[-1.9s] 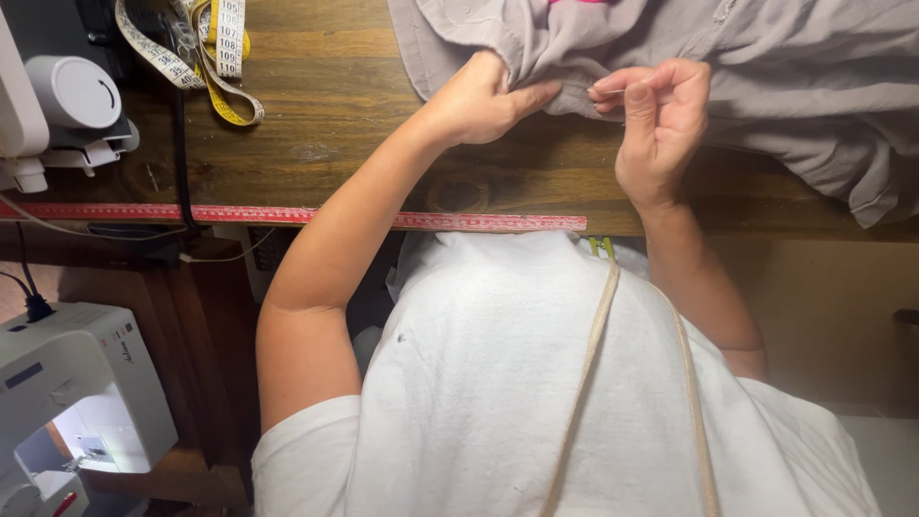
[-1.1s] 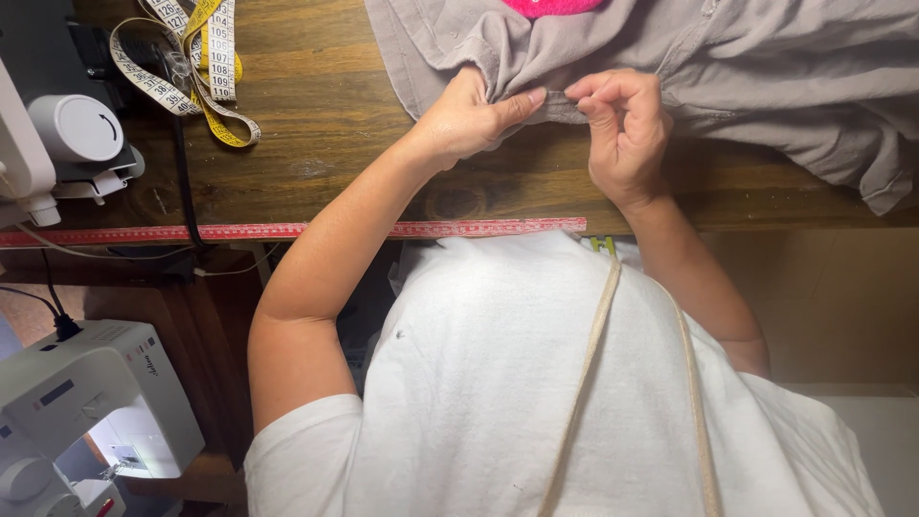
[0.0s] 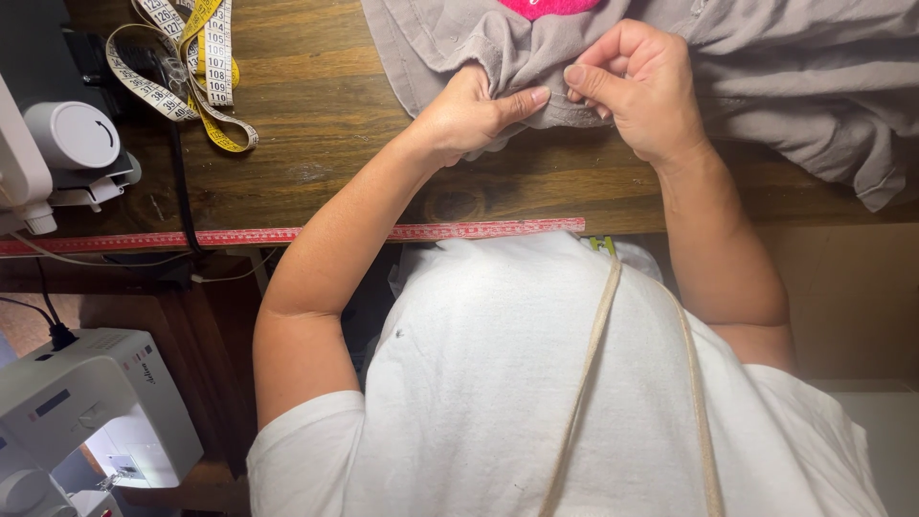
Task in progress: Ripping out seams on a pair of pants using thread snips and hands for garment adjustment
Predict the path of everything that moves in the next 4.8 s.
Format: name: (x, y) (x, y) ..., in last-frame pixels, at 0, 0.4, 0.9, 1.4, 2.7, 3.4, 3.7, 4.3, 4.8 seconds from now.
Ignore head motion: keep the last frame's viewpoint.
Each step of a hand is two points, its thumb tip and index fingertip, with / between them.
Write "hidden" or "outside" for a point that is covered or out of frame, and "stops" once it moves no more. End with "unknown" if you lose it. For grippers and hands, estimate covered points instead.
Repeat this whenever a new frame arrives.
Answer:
gray pants: (661, 50) (666, 49) (659, 60) (673, 48) (659, 47) (638, 64) (642, 54) (666, 37) (668, 27)
left hand: (551, 94)/(552, 89) (550, 94)/(546, 97) (554, 120)/(521, 73) (558, 94)/(558, 86) (609, 104)/(585, 63) (589, 90)/(555, 68) (588, 91)/(557, 75) (597, 98)/(560, 90) (596, 100)/(573, 96)
right hand: (563, 70)/(582, 74) (560, 81)/(574, 84) (618, 116)/(647, 97) (626, 104)/(647, 100) unknown

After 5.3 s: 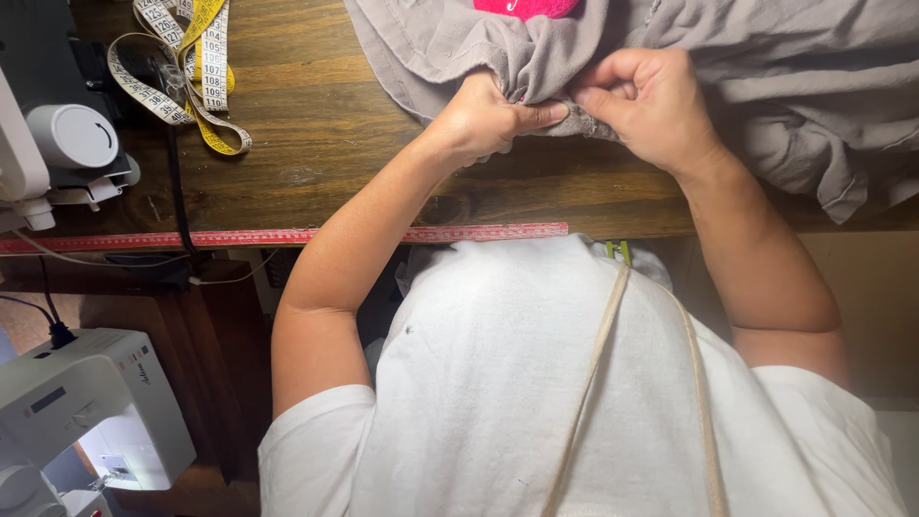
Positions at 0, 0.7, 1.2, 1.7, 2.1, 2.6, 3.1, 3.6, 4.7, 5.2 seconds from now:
gray pants: (639, 40) (625, 66) (637, 86) (686, 105) (725, 126) (692, 115) (679, 106) (671, 110) (670, 108) (672, 99)
left hand: (570, 109)/(540, 112) (534, 124)/(505, 95) (594, 176)/(516, 139) (613, 231)/(615, 183) (659, 183)/(648, 185) (670, 160)/(671, 181) (605, 145)/(651, 182) (627, 165)/(606, 171) (557, 121)/(516, 117) (494, 58)/(534, 60)
right hand: (574, 93)/(580, 93) (636, 103)/(638, 86) (629, 145)/(630, 155) (738, 201)/(699, 206) (729, 210)/(712, 207) (709, 200)/(704, 205) (686, 179)/(707, 194) (798, 177)/(880, 152) (592, 150)/(597, 133) (604, 193)/(616, 156)

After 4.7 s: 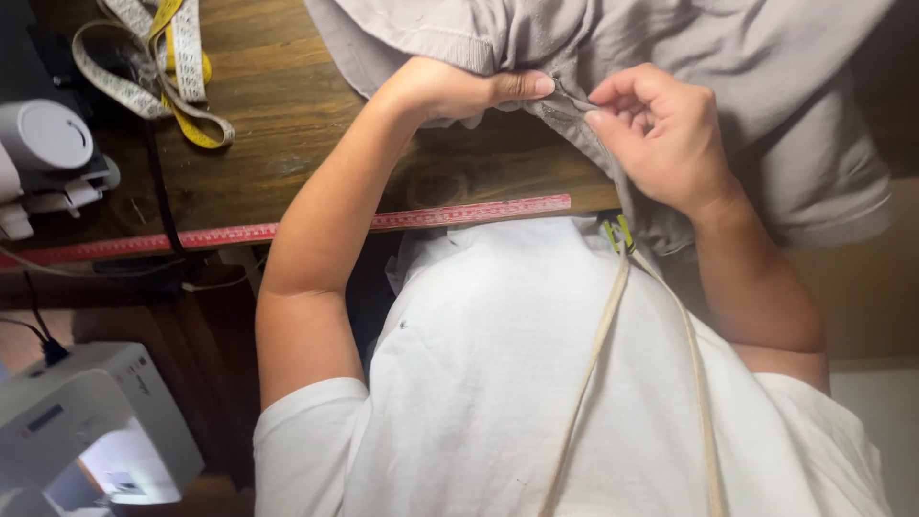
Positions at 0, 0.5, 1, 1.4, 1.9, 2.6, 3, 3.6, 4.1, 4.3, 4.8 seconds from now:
gray pants: (675, 60) (675, 53) (688, 65) (680, 66) (682, 46) (708, 18) (717, 33) (712, 9) outside outside outside
left hand: (556, 85)/(511, 87) (484, 26)/(526, 26) unknown
right hand: (593, 114)/(598, 95) (608, 160)/(619, 119) (641, 181)/(631, 162) (624, 176)/(600, 119) (602, 115)/(599, 99) (608, 102)/(607, 88) (603, 103)/(603, 90) (600, 93)/(600, 81) (569, 0)/outside outside outside

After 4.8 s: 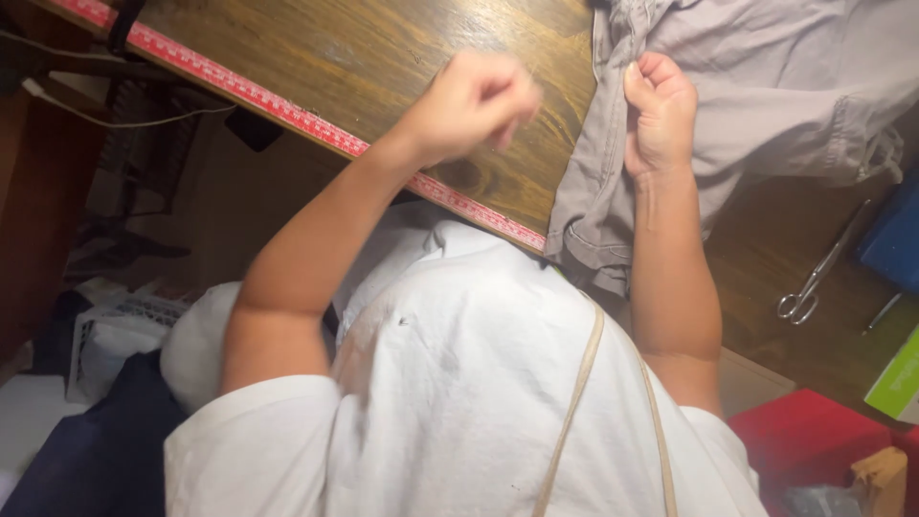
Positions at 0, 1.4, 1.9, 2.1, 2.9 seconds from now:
gray pants: (718, 93) (736, 98) (713, 117) (714, 122) (709, 125)
left hand: (523, 102)/(512, 129) (604, 77)/(585, 79) (572, 118)/(568, 100) (632, 69)/(612, 73) (635, 142)/(602, 134)
right hand: (623, 66)/(631, 64) (626, 78)/(630, 76) (628, 83)/(632, 80) (630, 78)/(630, 75) (647, 83)/(640, 90)

